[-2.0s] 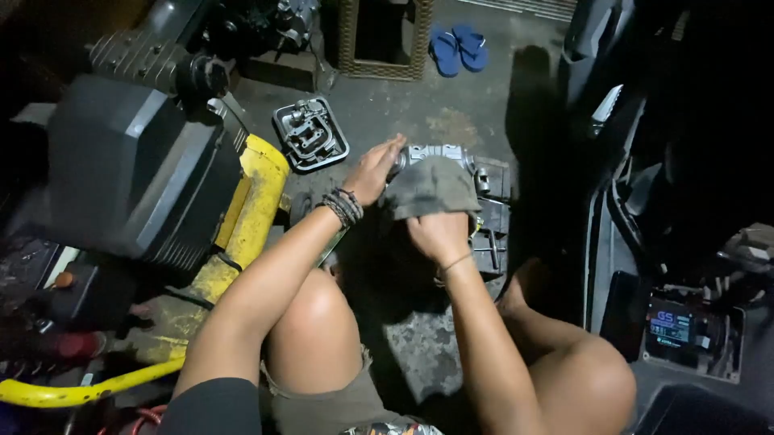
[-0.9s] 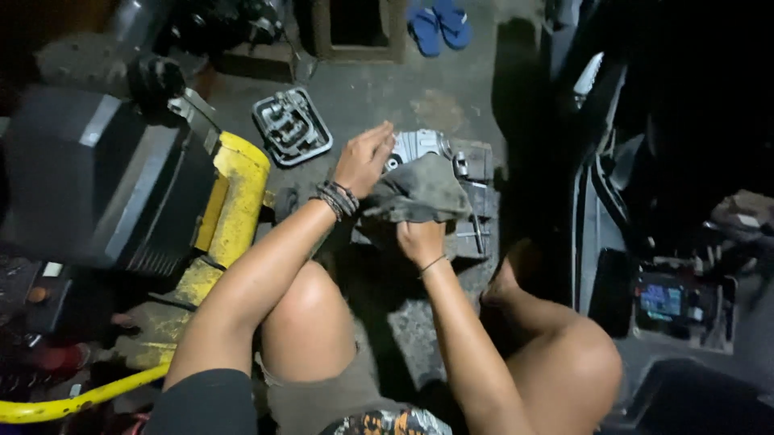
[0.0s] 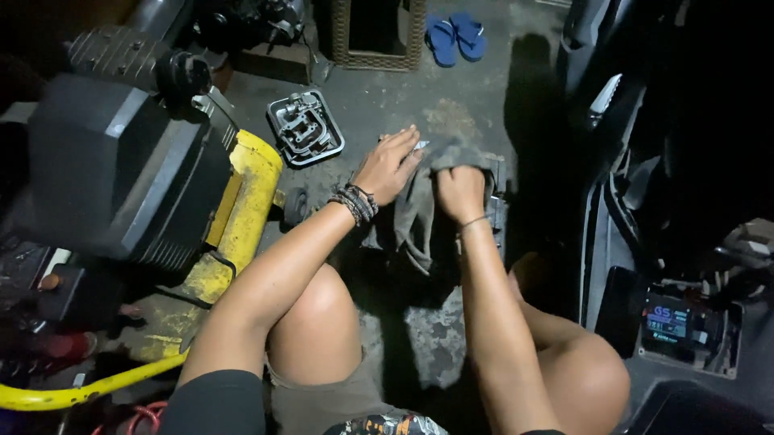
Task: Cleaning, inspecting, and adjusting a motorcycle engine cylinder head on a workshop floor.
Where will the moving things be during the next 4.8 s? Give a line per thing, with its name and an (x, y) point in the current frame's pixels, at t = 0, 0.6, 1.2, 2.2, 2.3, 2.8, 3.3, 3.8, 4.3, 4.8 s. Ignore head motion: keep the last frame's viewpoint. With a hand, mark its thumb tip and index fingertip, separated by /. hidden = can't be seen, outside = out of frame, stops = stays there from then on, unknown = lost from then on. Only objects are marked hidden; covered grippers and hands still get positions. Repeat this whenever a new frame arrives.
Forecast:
grey cloth rag: (426, 193) (428, 183) (425, 190) (420, 201) (425, 191) (421, 200) (420, 200) (418, 189) (434, 183) (443, 203)
left hand: (422, 153)/(419, 133) (415, 142)/(422, 129) (412, 144)/(422, 135) (402, 131)/(410, 131) (404, 135)/(409, 135) (399, 134)/(408, 136) (402, 130)/(412, 138) (402, 141)/(411, 142) (406, 146)/(406, 134) (409, 149)/(409, 135)
right hand: (443, 172)/(451, 186) (437, 170)/(449, 186) (439, 178)/(450, 194) (419, 157)/(437, 167) (418, 175)/(434, 186) (426, 163)/(437, 177) (425, 149)/(438, 161) (422, 178)/(439, 189) (425, 198)/(438, 209) (431, 178)/(445, 189)

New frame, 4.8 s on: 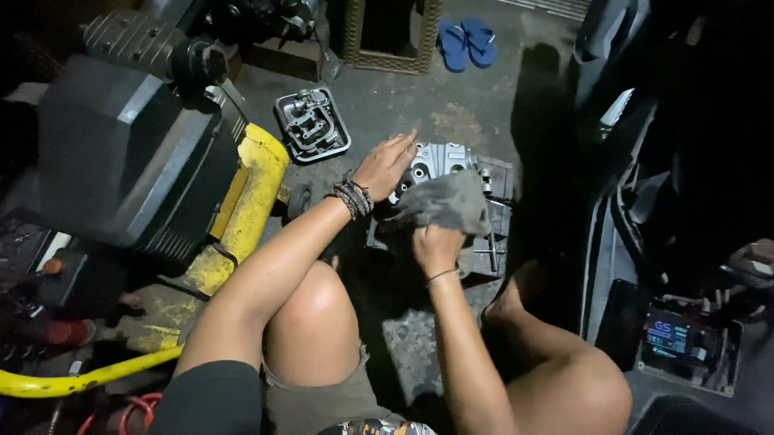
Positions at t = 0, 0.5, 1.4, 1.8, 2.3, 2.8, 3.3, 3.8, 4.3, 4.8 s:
grey cloth rag: (445, 203) (445, 196) (436, 171) (430, 169) (432, 168) (439, 184) (434, 204) (438, 210) (427, 180) (429, 200)
left hand: (415, 147)/(415, 133) (414, 145)/(415, 133) (414, 142)/(414, 134) (413, 141)/(414, 134) (408, 134)/(414, 129) (393, 119)/(414, 121) stops
right hand: (434, 177)/(447, 189) (419, 185)/(435, 199) (416, 183)/(434, 196) (416, 174)/(436, 184) (417, 176)/(435, 185) (412, 186)/(432, 197) (404, 181)/(425, 188) (402, 182)/(422, 190) (420, 180)/(438, 195) (440, 171)/(456, 193)

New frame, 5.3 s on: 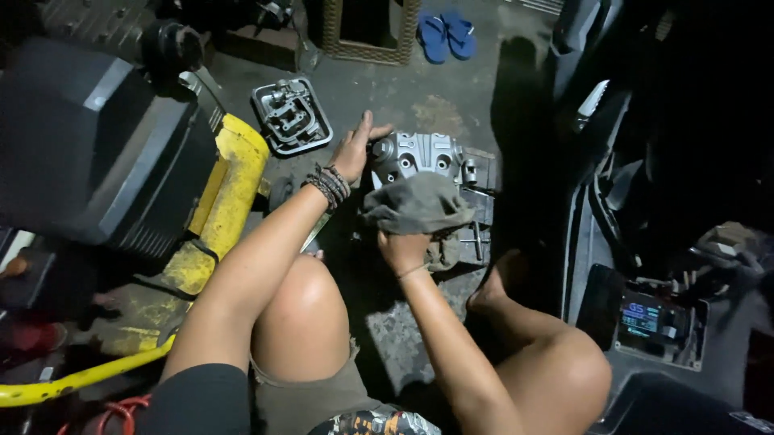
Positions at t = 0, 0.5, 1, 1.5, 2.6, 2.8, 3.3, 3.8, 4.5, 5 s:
grey cloth rag: (418, 204) (431, 198) (426, 182) (464, 224) (484, 262) (479, 248) (442, 239) (436, 223) (439, 224) (431, 225)
left hand: (369, 112)/(392, 126) (366, 112)/(393, 125) (375, 120)/(393, 129) (438, 209)/(438, 204) (445, 256)/(469, 240) (349, 220)/(418, 198) (279, 162)/(360, 133) (326, 173)/(412, 126) (336, 182)/(426, 145) (325, 183)/(414, 142)
right hand: (383, 217)/(398, 225) (386, 214)/(402, 218) (399, 195)/(408, 192) (447, 227)/(450, 216) (462, 279)/(467, 265) (462, 277)/(467, 263) (439, 245)/(442, 234) (426, 248)/(429, 239) stops

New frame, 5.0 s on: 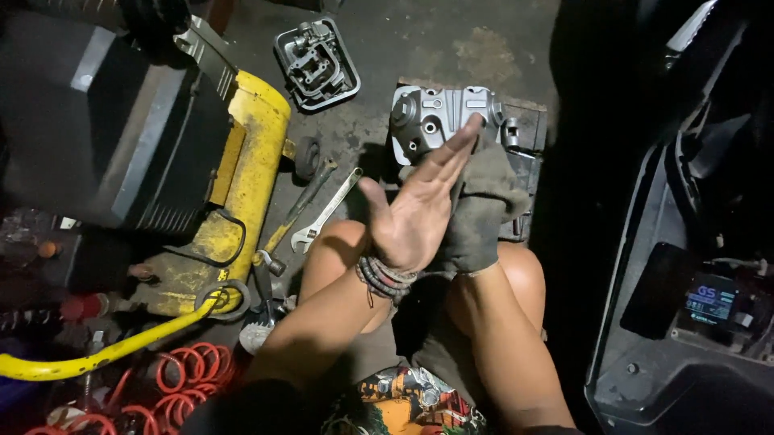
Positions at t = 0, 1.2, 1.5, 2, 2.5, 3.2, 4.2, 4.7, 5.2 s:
grey cloth rag: (481, 203) (494, 203) (498, 202) (479, 208) (437, 189) (437, 213) (447, 210) (436, 203) (429, 198)
left hand: (358, 188)/(471, 133) (354, 161)/(455, 125) (365, 160)/(473, 126) (446, 192)/(446, 182) (346, 136)/(352, 133) (433, 182)/(442, 180) (319, 154)/(404, 103) (332, 158)/(422, 107) (363, 160)/(447, 113)
right hand: (476, 234)/(480, 224) (482, 269)/(488, 260) (464, 214)/(472, 210) (456, 194)/(467, 193) (523, 199)/(495, 176) (434, 214)/(450, 209) (461, 179)/(456, 167) (439, 194)/(436, 177) (431, 192)/(431, 176)

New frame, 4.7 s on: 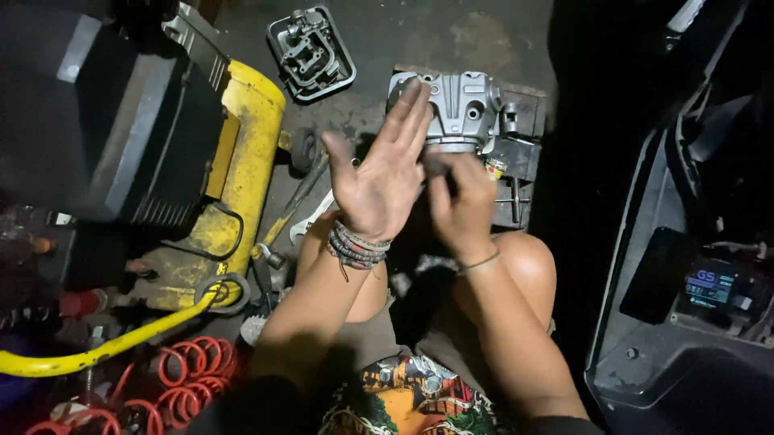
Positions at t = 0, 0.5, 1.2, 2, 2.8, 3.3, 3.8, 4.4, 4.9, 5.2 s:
grey cloth rag: (433, 187) (426, 183) (408, 221) (396, 225) (395, 219) (410, 204) (412, 180) (404, 189) (430, 183) (447, 175)
left hand: (324, 142)/(417, 87) (356, 144)/(443, 93) (358, 142)/(453, 107) (308, 135)/(384, 72) (326, 133)/(410, 83) (353, 141)/(428, 102) (333, 133)/(415, 94) (326, 135)/(417, 95) (347, 139)/(441, 106) (372, 156)/(467, 130)
right hand: (436, 178)/(432, 161) (428, 176)/(427, 159) (406, 210)/(400, 188) (407, 210)/(389, 186) (398, 205)/(386, 179) (414, 168)/(401, 146) (415, 164)/(404, 142) (410, 175)/(394, 150) (441, 166)/(427, 151) (456, 158)/(462, 122)

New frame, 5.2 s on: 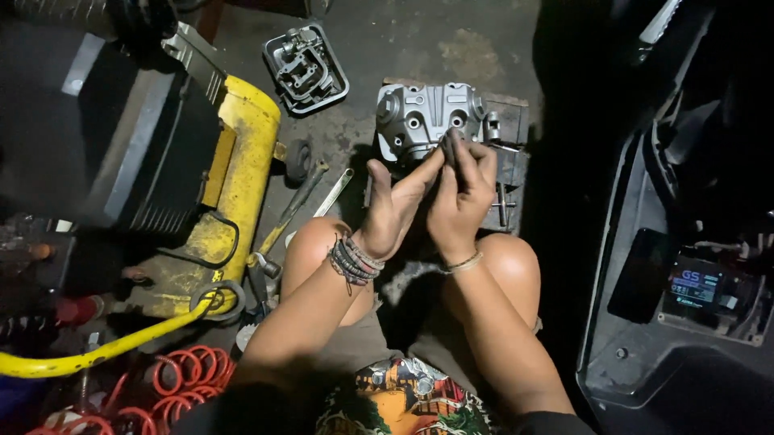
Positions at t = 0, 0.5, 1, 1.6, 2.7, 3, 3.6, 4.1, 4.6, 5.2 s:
grey cloth rag: (438, 181) (439, 180) (437, 187) (428, 189) (437, 204) (424, 206) (419, 196) (402, 200) (405, 196) (409, 198)
left hand: (365, 163)/(455, 139) (343, 153)/(457, 135) (337, 153)/(439, 119) (430, 159)/(432, 112) (347, 105)/(375, 91) (373, 105)/(399, 91) (383, 105)/(404, 94) (365, 105)/(390, 93) (364, 104)/(392, 92) (345, 103)/(378, 90)
right hand: (446, 165)/(450, 131) (449, 157)/(458, 127) (452, 155)/(464, 124) (428, 184)/(433, 147) (447, 108)/(436, 89) (426, 129)/(424, 116) (423, 132)/(419, 124) (397, 124)/(394, 114) (411, 122)/(410, 121) (416, 123)/(414, 120)

